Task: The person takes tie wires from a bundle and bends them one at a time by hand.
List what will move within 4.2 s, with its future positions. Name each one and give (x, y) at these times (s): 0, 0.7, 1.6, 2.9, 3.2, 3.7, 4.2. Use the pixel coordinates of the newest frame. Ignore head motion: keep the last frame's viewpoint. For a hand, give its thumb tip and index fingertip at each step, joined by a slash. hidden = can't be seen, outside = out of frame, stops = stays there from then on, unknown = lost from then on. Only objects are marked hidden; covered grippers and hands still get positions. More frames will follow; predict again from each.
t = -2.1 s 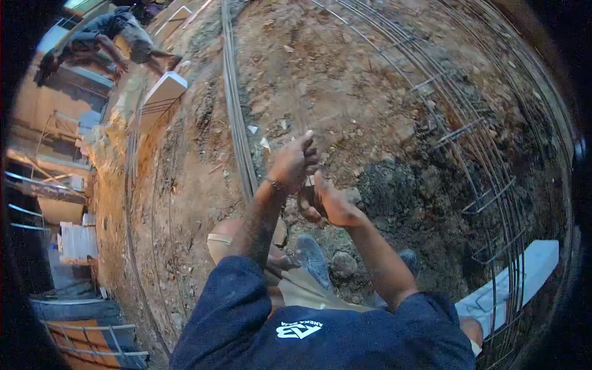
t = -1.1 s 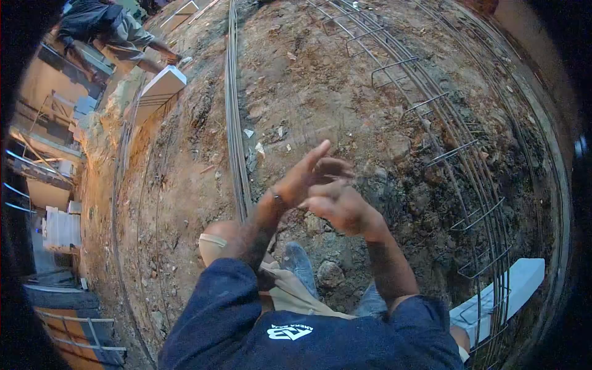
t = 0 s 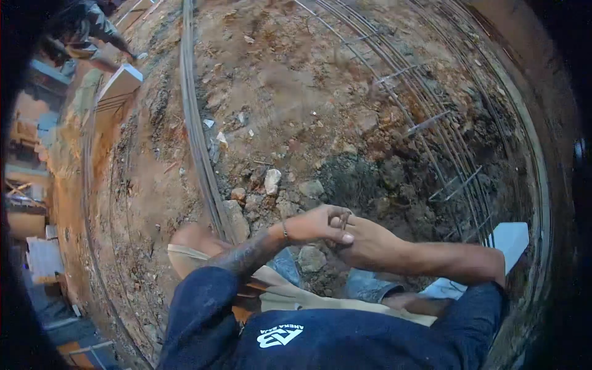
coiled bunch of dark tie wire: (343, 223) (333, 185) (326, 179) (324, 165) hidden hidden hidden
left hand: (349, 242)/(355, 230) (333, 176)/(344, 180) (338, 179)/(335, 193) (289, 171)/(275, 161) (255, 150)/(242, 146) (234, 135)/(226, 137) (251, 132)/(238, 133)
right hand: (338, 253)/(330, 246) (357, 182)/(365, 147) (325, 154)/(325, 158) (318, 169)/(327, 169) (311, 175)/(312, 170) (281, 177)/(287, 176) (282, 153)/(282, 158)

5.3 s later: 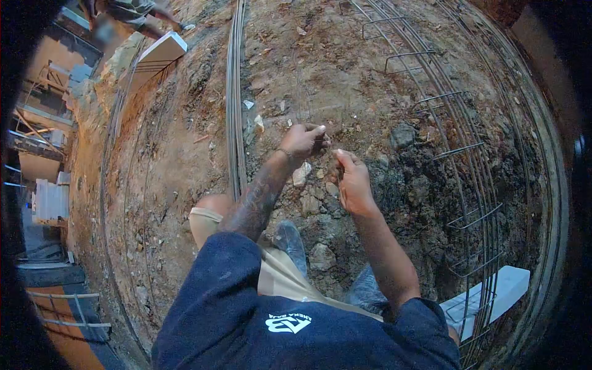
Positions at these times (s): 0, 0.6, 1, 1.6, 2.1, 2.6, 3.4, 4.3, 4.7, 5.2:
long thin tie wire: (333, 148) (353, 163) (349, 158) (359, 147) (407, 111) (408, 115) (400, 119) (369, 117) (377, 169) (399, 148)
left hand: (323, 127)/(326, 135) (294, 132)/(291, 139) (342, 123)/(347, 132) (370, 92)/(378, 98) (300, 46)/(339, 54) (381, 63)/(405, 96) (350, 84)/(368, 119) (381, 119)/(380, 137) (395, 165)/(387, 170) (379, 193)/(395, 156)
right hand: (341, 152)/(336, 154) (360, 155)/(355, 156) (354, 145)/(345, 149) (363, 154)/(370, 186) (543, 189)/(538, 239) (419, 105)/(410, 100) (433, 108)/(423, 106) (397, 127)/(368, 123) (345, 184)/(329, 195) (379, 157)/(374, 172)

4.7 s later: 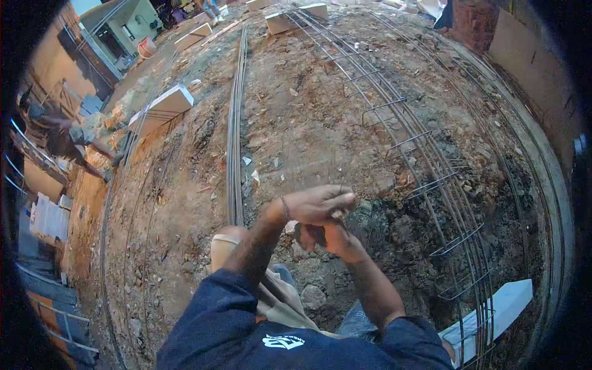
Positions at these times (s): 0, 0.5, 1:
long thin tie wire: (341, 205) (359, 187) (352, 189)
left hand: (352, 199)/(350, 206) (345, 225)/(359, 195) (350, 225)/(366, 196)
right hand: (316, 219)/(305, 230) (342, 196)/(339, 208) (340, 208)/(338, 215)

